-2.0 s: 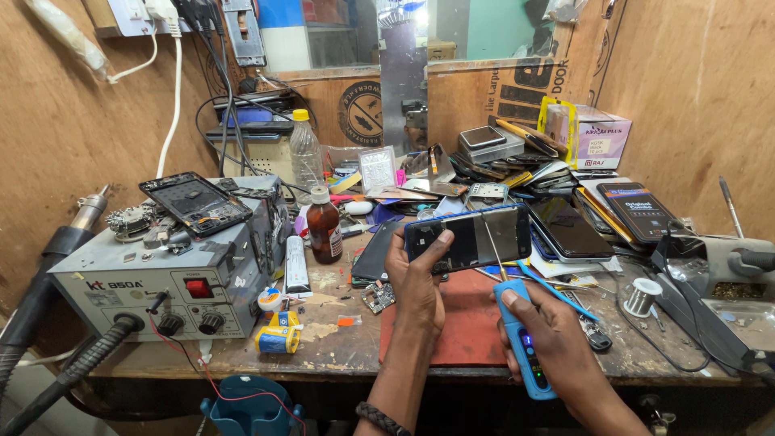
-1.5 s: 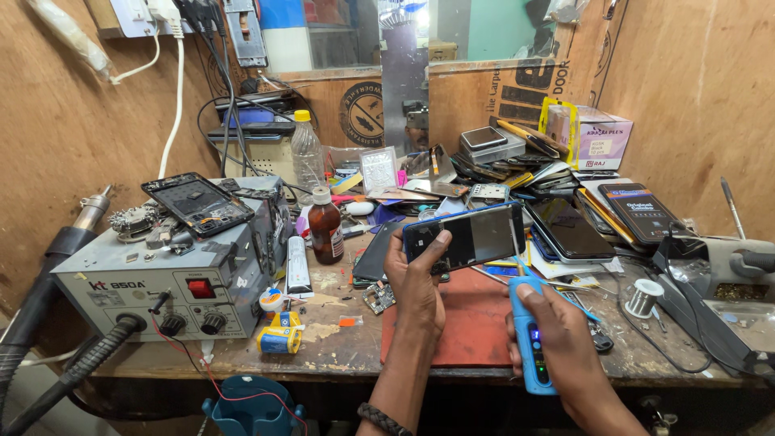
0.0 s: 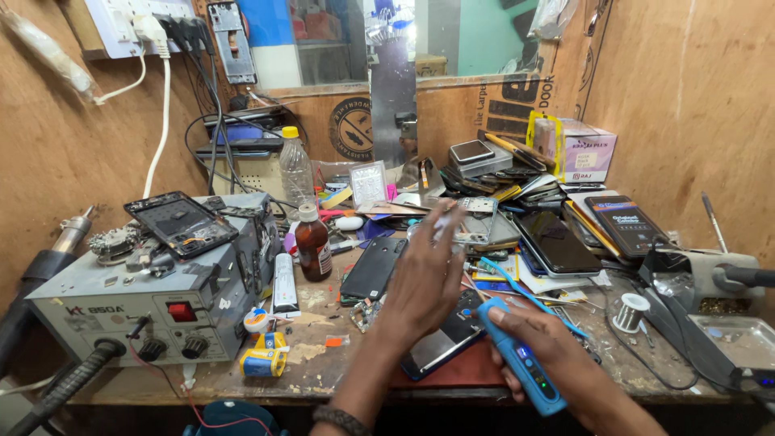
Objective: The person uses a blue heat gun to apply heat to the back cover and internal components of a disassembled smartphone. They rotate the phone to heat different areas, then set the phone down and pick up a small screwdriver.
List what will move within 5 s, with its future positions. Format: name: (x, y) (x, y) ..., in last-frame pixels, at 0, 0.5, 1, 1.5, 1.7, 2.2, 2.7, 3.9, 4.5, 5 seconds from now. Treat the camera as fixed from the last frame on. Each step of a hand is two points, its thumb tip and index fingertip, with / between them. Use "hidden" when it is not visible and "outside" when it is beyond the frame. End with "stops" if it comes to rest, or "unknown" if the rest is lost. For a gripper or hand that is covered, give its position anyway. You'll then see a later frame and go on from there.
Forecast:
blue handheld heat tool with metal tip: (519, 357) (510, 325) (514, 347) (500, 367) (499, 371) outside (493, 321) (475, 337) (490, 422) (546, 308)
left hand: (456, 253)/(462, 214) (436, 289)/(433, 278) (437, 311)/(425, 292) (438, 308)/(428, 294) (445, 317)/(429, 295) (391, 255)/(387, 261) (421, 300)/(429, 277) (425, 300)/(410, 282) (395, 254)/(384, 259) (376, 236)/(377, 222)
right hand: (496, 311)/(493, 339) (492, 336)/(500, 284) (488, 363)/(495, 294) (489, 396)/(505, 323) (494, 408)/(517, 333) (513, 412)/(541, 331) (485, 344)/(490, 289) (483, 357)/(492, 311) (466, 405)/(505, 365) (526, 321)/(559, 307)

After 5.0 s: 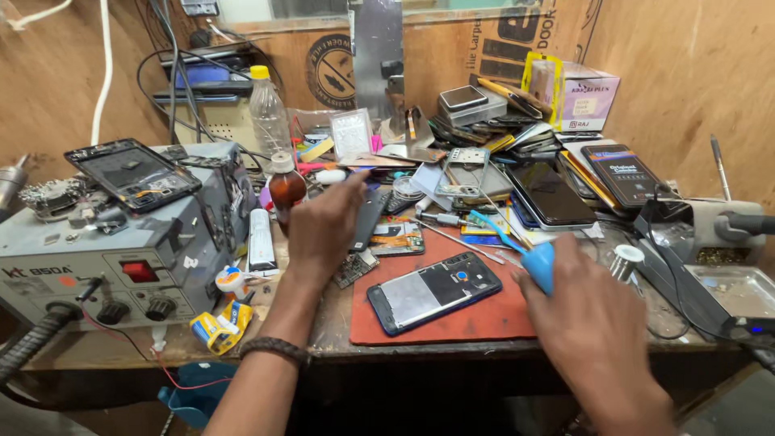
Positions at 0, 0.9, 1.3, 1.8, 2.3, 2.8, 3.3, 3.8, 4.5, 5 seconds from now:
dark blue smartphone with exposed back: (434, 292) (434, 292) (450, 295) (447, 296) (397, 260) (384, 271) (414, 296) (421, 303) (438, 299) (437, 296)
blue handheld heat tool with metal tip: (541, 266) (519, 261) (521, 267) (525, 272) (572, 253) (506, 248) (531, 237) (581, 274) stops
small silver screwdriver: (443, 219) (443, 219) (443, 219) (443, 219) (443, 219) (443, 219) (443, 219) (430, 221) (496, 186) (506, 246)
left hand: (360, 191)/(361, 175) (398, 227)/(392, 226) (443, 312)/(412, 279) (444, 305)/(420, 263) (383, 250)/(391, 252) (360, 266)/(368, 267) (419, 305)/(359, 247) (421, 340)/(350, 273) (449, 330)/(423, 263) (455, 327)/(450, 291)
right hand: (520, 281)/(556, 266) (504, 269)/(518, 240) (504, 269)/(516, 241) (507, 273)/(521, 241) (536, 247)/(571, 225) (489, 264)/(506, 230) (523, 255)/(529, 218) (441, 230)/(449, 219) (497, 186)/(502, 177) (506, 250)/(526, 200)

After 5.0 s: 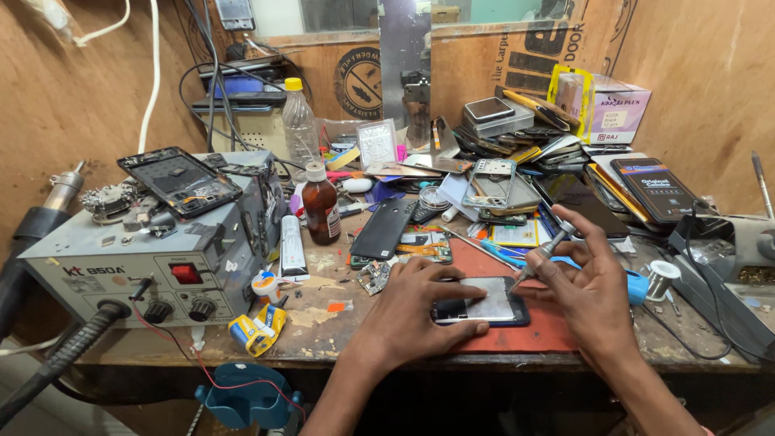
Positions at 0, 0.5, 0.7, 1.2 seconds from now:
small silver screwdriver: (542, 254) (538, 261) (532, 261) (512, 258)
right hand: (535, 259)/(556, 209) (528, 262)/(548, 214) (510, 271)/(533, 219) (508, 260)/(505, 219)

